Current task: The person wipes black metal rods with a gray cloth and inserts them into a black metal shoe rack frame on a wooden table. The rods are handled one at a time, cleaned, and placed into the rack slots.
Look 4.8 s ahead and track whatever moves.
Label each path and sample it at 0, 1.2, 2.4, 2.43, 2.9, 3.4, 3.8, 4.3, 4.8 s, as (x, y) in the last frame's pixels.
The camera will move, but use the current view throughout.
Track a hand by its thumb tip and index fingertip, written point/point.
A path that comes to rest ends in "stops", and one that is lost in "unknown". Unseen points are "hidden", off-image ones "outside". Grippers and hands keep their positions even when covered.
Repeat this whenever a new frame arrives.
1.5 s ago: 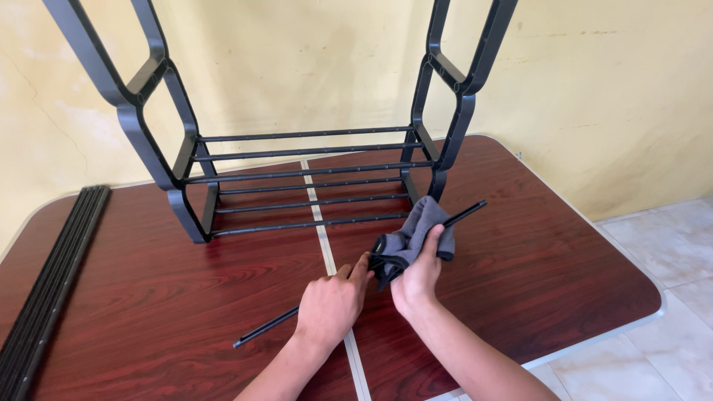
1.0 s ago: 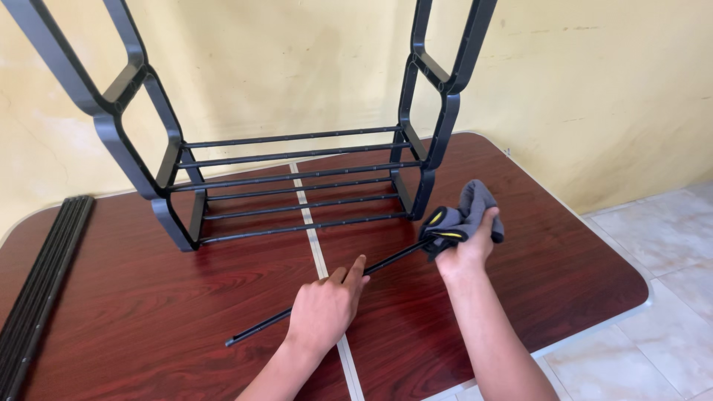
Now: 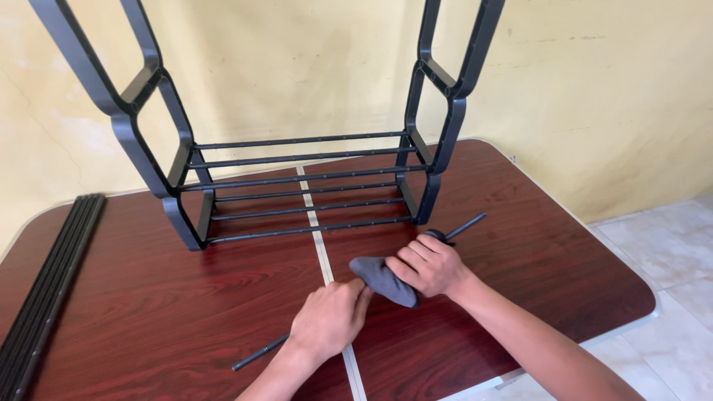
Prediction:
gray cloth: (387, 278) (365, 220) (350, 225) (351, 225) (353, 226) (354, 234) (368, 240) (352, 241) (373, 212)
black metal rod: (365, 287) (404, 127) (408, 159) (408, 159) (411, 150) (412, 141) (426, 155) (403, 171) (379, 213)
left hand: (368, 290)/(360, 305) (357, 293)/(354, 292) (352, 269)/(340, 269) (353, 267)/(340, 270) (351, 265)/(344, 268) (354, 268)/(350, 271) (362, 278)/(359, 289) (329, 297)/(326, 298) (306, 304)/(294, 328)
right hand: (394, 267)/(392, 255) (378, 218)/(360, 214) (371, 232)/(354, 232) (370, 232)/(354, 232) (369, 232)/(354, 232) (367, 234)/(351, 233) (386, 225)/(368, 224) (367, 216)/(344, 223) (393, 184)/(372, 193)

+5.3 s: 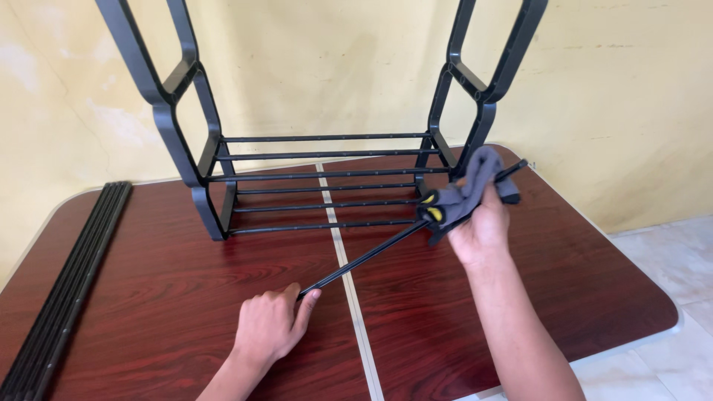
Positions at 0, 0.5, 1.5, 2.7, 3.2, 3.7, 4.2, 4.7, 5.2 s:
gray cloth: (470, 192) (560, 186) (417, 222) (334, 305) (394, 269) (378, 266) (441, 263) (457, 226) (433, 259)
black metal rod: (399, 237) (369, 238) (410, 226) (383, 259) (395, 267) (370, 268) (368, 278) (382, 230) (400, 270)
left hand: (313, 292)/(289, 313) (299, 281)/(277, 308) (319, 280)/(305, 301) (320, 318)/(321, 333) (314, 300)/(288, 335) (360, 275)/(344, 274) (357, 279)/(340, 300) (334, 268)/(327, 285) (371, 289)/(379, 255)
right hand: (492, 173)/(471, 171) (587, 200)/(564, 173) (467, 210)/(416, 209) (340, 301)/(331, 291) (401, 255)/(401, 246) (382, 260)/(389, 244) (444, 256)/(451, 241) (493, 232)/(472, 218) (481, 246)/(450, 244)

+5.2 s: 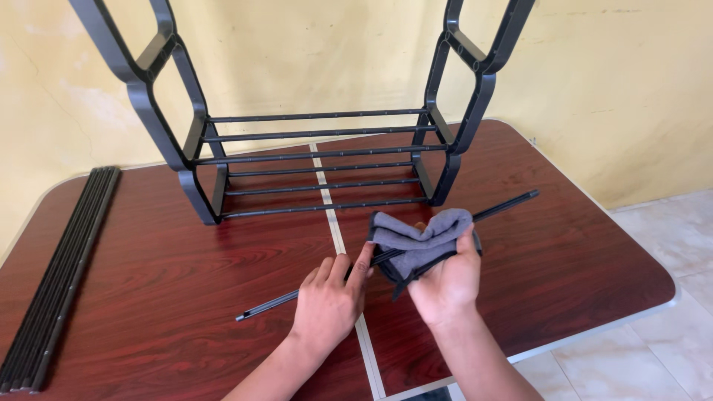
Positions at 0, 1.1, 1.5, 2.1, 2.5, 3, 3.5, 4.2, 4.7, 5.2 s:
gray cloth: (423, 242) (262, 263) (139, 298) (129, 284) (124, 279) (168, 288) (249, 274) stops
black metal rod: (388, 255) (82, 267) (51, 269) (90, 263) (86, 264) (79, 265) (95, 256) stops
black metal rod: (321, 155) (321, 155) (321, 155) (321, 155) (321, 155) (321, 155) (321, 155) (335, 168) stops
left hand: (362, 276)/(368, 240) outside/(7, 368) (47, 312)/(40, 314) (83, 288)/(85, 287) (82, 275)/(83, 277) (113, 256)/(97, 247) (196, 197)/(161, 180) (190, 176)/(185, 154) stops
right hand: (472, 226)/(440, 226) (279, 234)/(263, 250) (135, 275)/(151, 282) (119, 266)/(145, 265) (118, 265)/(142, 262) (151, 264)/(171, 269) (242, 224)/(250, 204) (208, 174)/(199, 159) (208, 176)/(227, 181) (204, 178)/(228, 182)

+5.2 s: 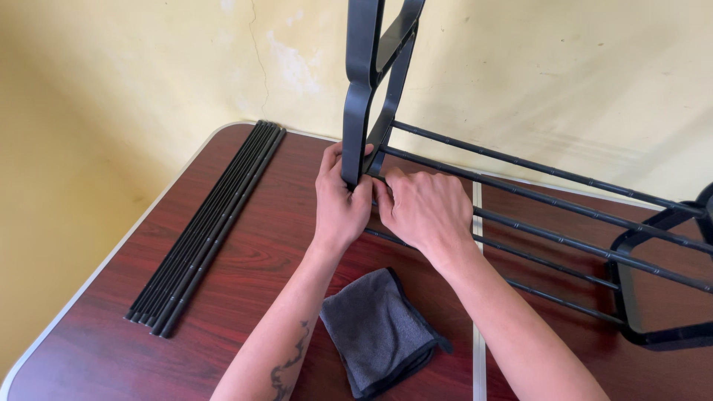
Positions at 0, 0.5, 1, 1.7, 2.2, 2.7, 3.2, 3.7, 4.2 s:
black metal rod: (537, 232) (539, 229) (544, 229) (517, 209) (517, 209) (509, 193) (517, 188) (509, 188) (555, 227)
black shoe rack frame: (535, 167) (538, 170) (537, 157) (523, 153) (592, 172) (566, 156) (566, 159) (554, 157) (555, 147)
left hand: (360, 177)/(368, 151) (361, 178)/(372, 153) (363, 167)/(368, 151) (358, 173)/(339, 140) (665, 302)/(689, 261) outside outside outside/(709, 278) outside
right hand: (379, 186)/(401, 198) (380, 185)/(406, 193) (383, 175)/(416, 188) (417, 226)/(434, 187) outside outside outside outside outside

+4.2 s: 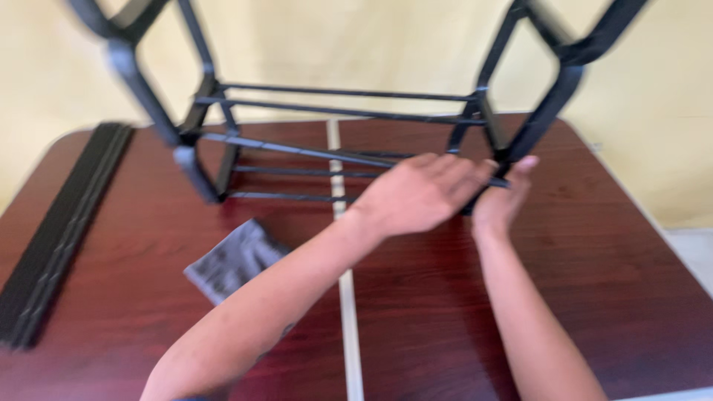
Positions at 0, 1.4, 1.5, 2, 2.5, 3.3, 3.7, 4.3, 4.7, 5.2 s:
gray cloth: (236, 264) (236, 264) (236, 264) (236, 264) (255, 293) (342, 269) (349, 263) (357, 263) (358, 242) (387, 249)
black metal rod: (354, 159) (281, 270) (271, 257) (176, 272) (212, 266) (356, 250) (368, 266) (366, 313) (364, 279) (328, 244)
black shoe rack frame: (348, 98) (324, 111) stops
left hand: (456, 193)/(482, 164) (311, 270)/(334, 218) (270, 271)/(284, 221) (176, 279)/(158, 286) (222, 292)/(202, 282) (297, 290)/(303, 272) (334, 303)/(323, 263) (343, 295)/(346, 260) (327, 312)/(329, 247) (313, 259)/(316, 247)
right hand: (535, 162)/(491, 172) (309, 254)/(302, 245) (298, 241)/(293, 237) (252, 261)/(280, 244) (262, 286)/(274, 265) (363, 256)/(357, 244) (368, 244)/(353, 247) (381, 242)/(350, 247) (360, 251)/(379, 222) (379, 251)/(388, 236)

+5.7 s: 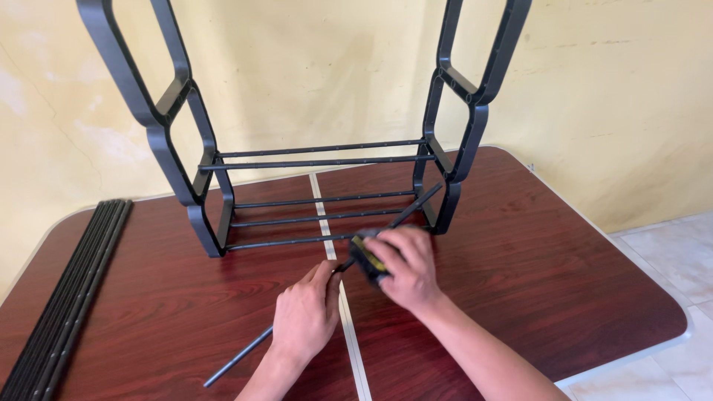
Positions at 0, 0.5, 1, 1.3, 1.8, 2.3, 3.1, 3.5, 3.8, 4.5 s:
gray cloth: (372, 256) (358, 266) (411, 229) (401, 230) (389, 242) (398, 238) (398, 240) (395, 246) (422, 227) (424, 220)
black metal rod: (332, 276) (316, 286) (303, 292) (296, 294) (297, 289) (297, 289) (301, 287) (302, 290) (303, 288) (292, 295)
left hand: (337, 276)/(336, 272) (333, 276)/(332, 265) (337, 272)/(329, 270) (330, 271)/(324, 274) (327, 273)/(333, 255) (326, 272)/(330, 255) (332, 271)/(325, 263) stops
right hand: (367, 253)/(369, 240) (359, 264)/(357, 252) (410, 229)/(409, 215) (403, 228)/(403, 216) (381, 241)/(388, 229) (390, 238)/(397, 227) (391, 244)/(398, 230) (382, 247)/(394, 235) (417, 225)/(425, 215) (420, 220)/(422, 209)

